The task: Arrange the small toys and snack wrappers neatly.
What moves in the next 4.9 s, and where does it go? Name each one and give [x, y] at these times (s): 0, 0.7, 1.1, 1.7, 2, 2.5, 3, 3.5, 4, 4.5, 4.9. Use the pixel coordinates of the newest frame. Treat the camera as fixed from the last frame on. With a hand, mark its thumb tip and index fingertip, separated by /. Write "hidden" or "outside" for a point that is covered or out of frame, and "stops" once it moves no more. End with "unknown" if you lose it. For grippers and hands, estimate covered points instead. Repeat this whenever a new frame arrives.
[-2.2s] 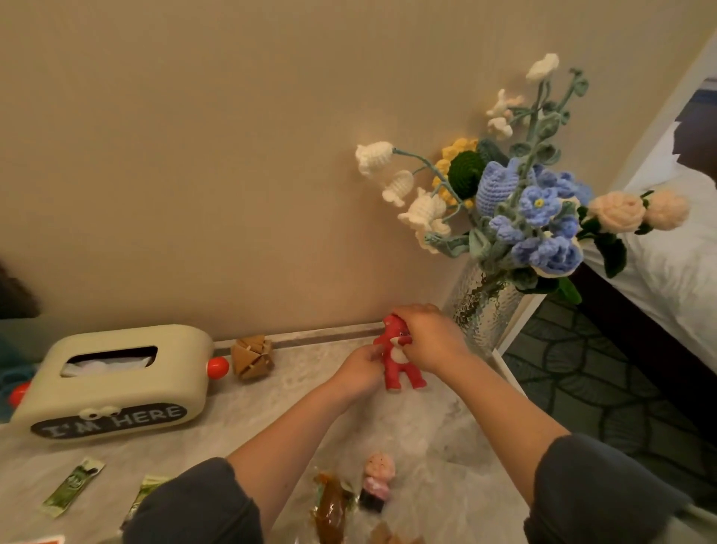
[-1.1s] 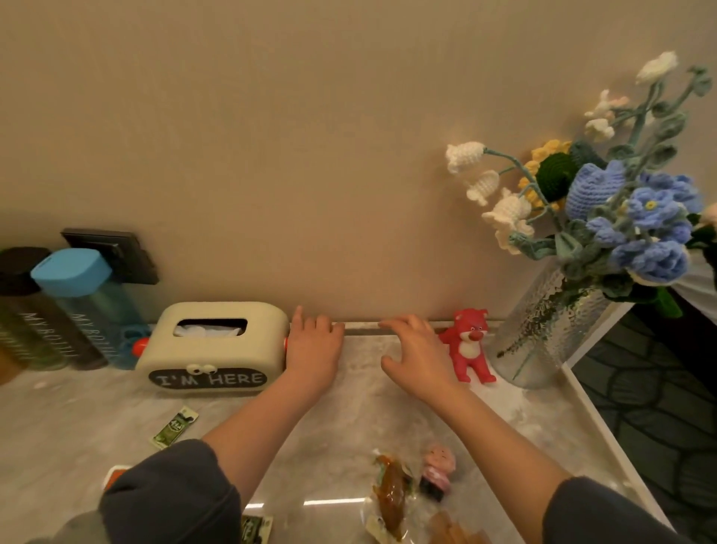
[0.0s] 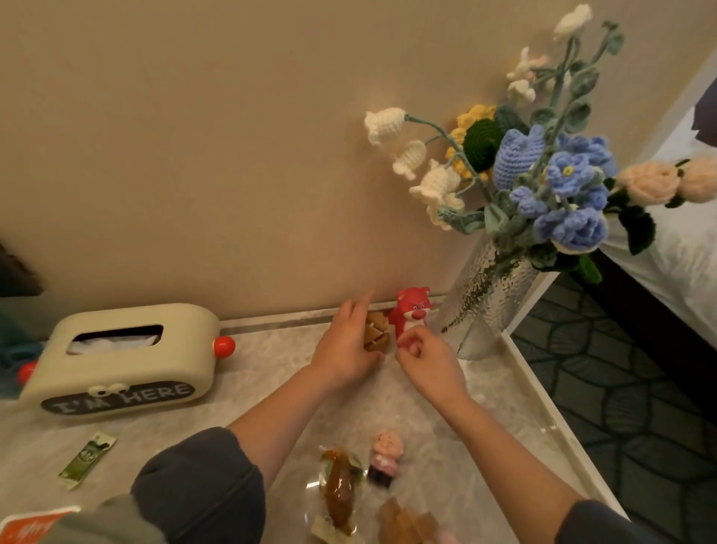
interlocking wooden burr puzzle: [406, 524] [406, 524] [399, 514] [350, 411] [333, 360] [337, 332] [344, 331] [344, 331] [352, 347] [339, 325] [335, 320]
pig figurine with black base: [385, 457] [385, 457] [385, 457] [385, 457] [385, 457] [385, 457] [385, 457] [384, 472] [375, 413] [353, 380] [332, 354]
left hand: [383, 354]/[371, 289] outside/[412, 486] outside/[413, 519] [369, 460]/[356, 420] [347, 382]/[323, 348] [331, 342]/[330, 317] [351, 364]/[338, 326] [369, 421]/[352, 367] [329, 368]/[339, 336] [317, 351]/[329, 318] [324, 370]/[321, 332]
right hand: [399, 350]/[397, 347] [407, 486]/[412, 483] [419, 516]/[411, 525] [359, 401]/[351, 403] [354, 354]/[357, 328] [360, 346]/[355, 302] [371, 365]/[361, 344] [367, 447]/[379, 413] [364, 388]/[359, 355] [343, 360]/[342, 327] [326, 354]/[325, 329]

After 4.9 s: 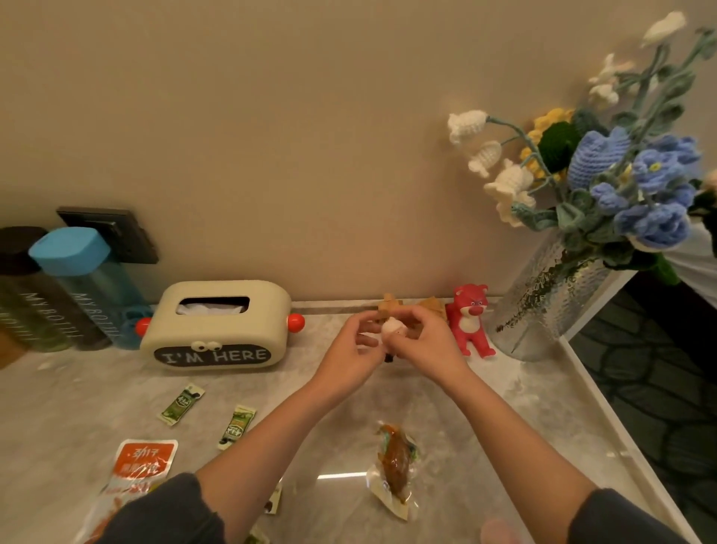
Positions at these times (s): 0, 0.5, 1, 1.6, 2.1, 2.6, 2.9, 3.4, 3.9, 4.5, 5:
pig figurine with black base: [392, 337] [352, 307] [356, 312] stops
round pink figurine: [499, 533] [499, 533] [499, 533] [499, 533] [499, 533] [499, 533] [495, 524] [449, 478] [359, 385] [326, 317] [323, 316]
left hand: [384, 351]/[384, 316] [360, 316]/[356, 292] [356, 325]/[358, 295] [356, 327]/[345, 293] [378, 382]/[355, 334] [457, 516]/[468, 473] outside/[501, 521] [472, 534]/[472, 490] [376, 414]/[372, 379] [320, 360]/[321, 322] [314, 354]/[315, 327]
right hand: [386, 337]/[387, 314] [349, 310]/[345, 296] [359, 301]/[349, 292] [373, 301]/[362, 272] [421, 361]/[410, 338] [494, 490]/[487, 473] outside/[497, 511] [447, 495]/[456, 470] [353, 407]/[353, 363] [317, 323]/[317, 301] [315, 316]/[315, 299]

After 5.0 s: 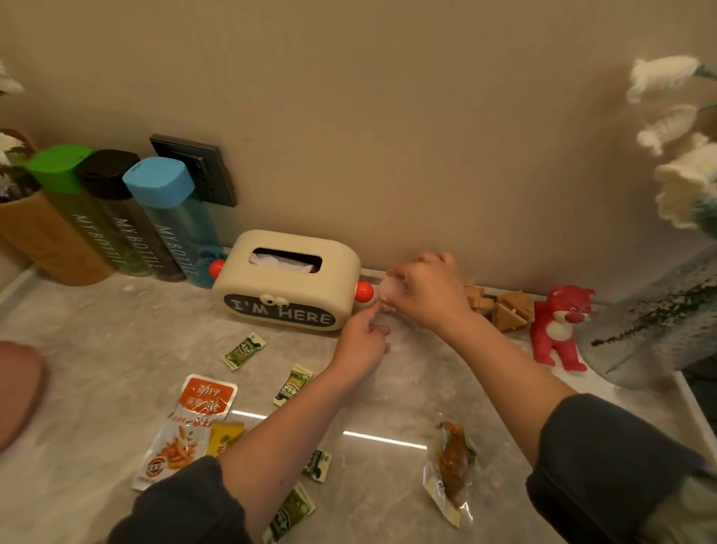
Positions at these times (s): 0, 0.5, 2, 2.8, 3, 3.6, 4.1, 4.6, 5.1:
orange and white snack packet: [185, 432] [185, 432] [210, 408] outside outside [66, 369] [165, 399] [161, 422] [161, 422]
pink plate: [13, 390] [13, 390] [13, 390] [13, 390] [20, 404] [59, 365] [146, 420] [146, 438] [146, 438]
left hand: [377, 329]/[380, 300] [374, 341]/[378, 300] [170, 438]/[177, 388] outside outside [10, 393]/[18, 358] [68, 408]/[95, 379] [200, 445]/[214, 404] [327, 481]/[348, 432]
right hand: [385, 290]/[386, 271] [396, 290]/[396, 265] [181, 440]/[202, 376] [20, 392]/[17, 375] [8, 392]/[12, 383] [23, 431]/[56, 411] [31, 474]/[80, 456] [235, 473]/[223, 467] [409, 478]/[441, 433]

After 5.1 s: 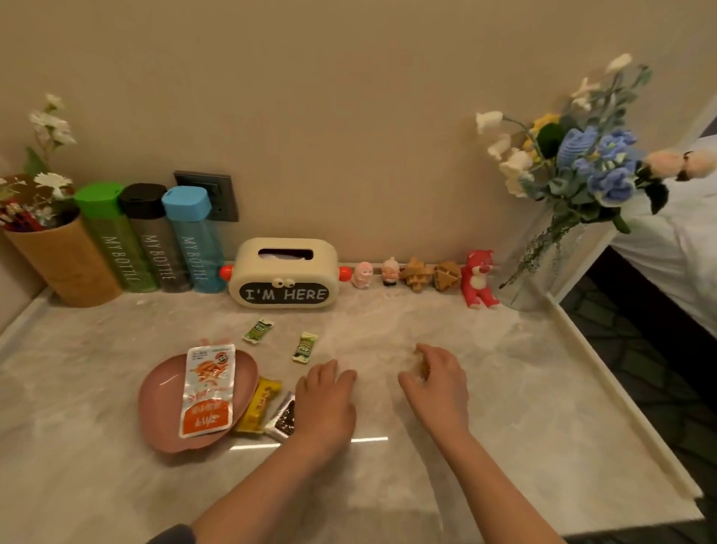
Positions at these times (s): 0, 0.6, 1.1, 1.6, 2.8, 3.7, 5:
brown snack in clear wrapper: [425, 367] [424, 358] [308, 356] [201, 358] [190, 371] stops
small green candy packet: [258, 331] [258, 331] [258, 331] [258, 331] hidden [268, 316] [169, 419]
small green candy packet: [305, 347] [305, 347] [305, 347] [305, 347] [304, 350] [288, 336] [186, 407]
green snack packet: hidden hidden [251, 354] [168, 380] [170, 396] stops
left hand: [348, 396]/[355, 363] [371, 377]/[383, 352] [244, 352]/[265, 343] [174, 373]/[167, 358] [266, 334]/[271, 312] [270, 316]/[271, 302] [261, 418]/[265, 396]
right hand: [404, 375]/[418, 346] [422, 364]/[413, 344] [298, 344]/[299, 337] [193, 358]/[206, 344] [308, 348]/[288, 335] [297, 335]/[296, 332] [293, 401]/[282, 390]

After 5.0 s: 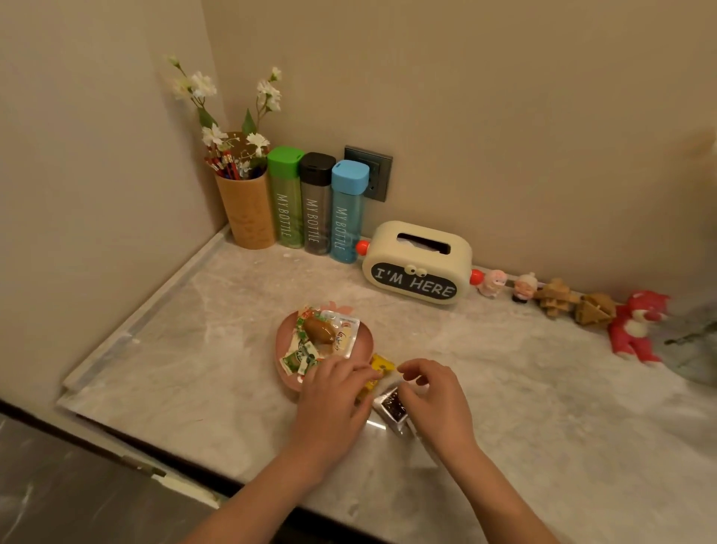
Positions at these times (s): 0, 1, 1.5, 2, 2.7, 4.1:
green snack packet: hidden [439, 426] [369, 377] [314, 357] [316, 358] hidden
yellow snack packet: [378, 370] [382, 397] [308, 360] [299, 348] [297, 351] hidden
black and silver snack packet: [393, 407] [393, 407] [393, 407] [393, 407] [403, 407] [365, 351]
left hand: [372, 391]/[379, 372] [383, 420]/[379, 382] [318, 365]/[305, 327] [294, 332]/[285, 314] [417, 422]/[402, 385] [331, 334]/[348, 305]
right hand: [402, 386]/[394, 372] [427, 433]/[410, 423] [359, 362]/[352, 352] [328, 345]/[302, 330] [421, 399]/[388, 378] [363, 344]/[371, 330]

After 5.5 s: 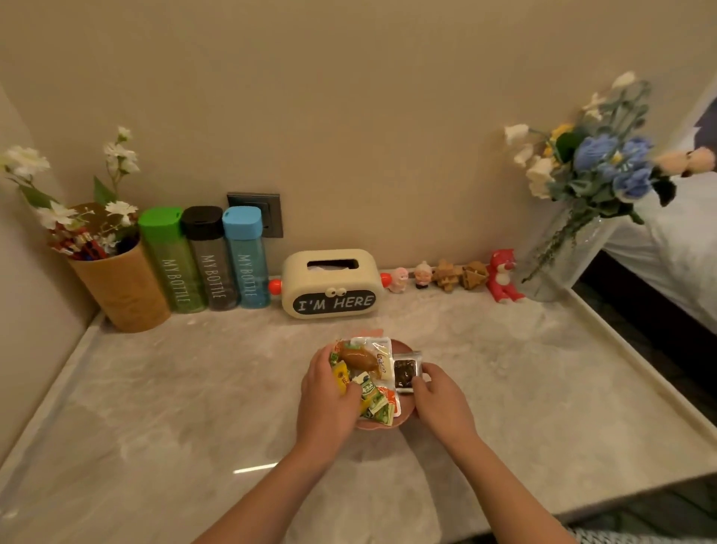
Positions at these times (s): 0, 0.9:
orange and white snack packet: [378, 370] [571, 332]
pink plate: [373, 382] [576, 340]
brown snack in clear wrapper: [360, 358] [528, 328]
green snack packet: [369, 394] [590, 344]
yellow snack packet: [342, 378] [577, 345]
black and silver snack packet: [407, 371] [616, 328]
left hand: [350, 381]/[331, 340] [543, 340]/[529, 308]
right hand: [418, 375]/[410, 369] [602, 330]/[587, 332]

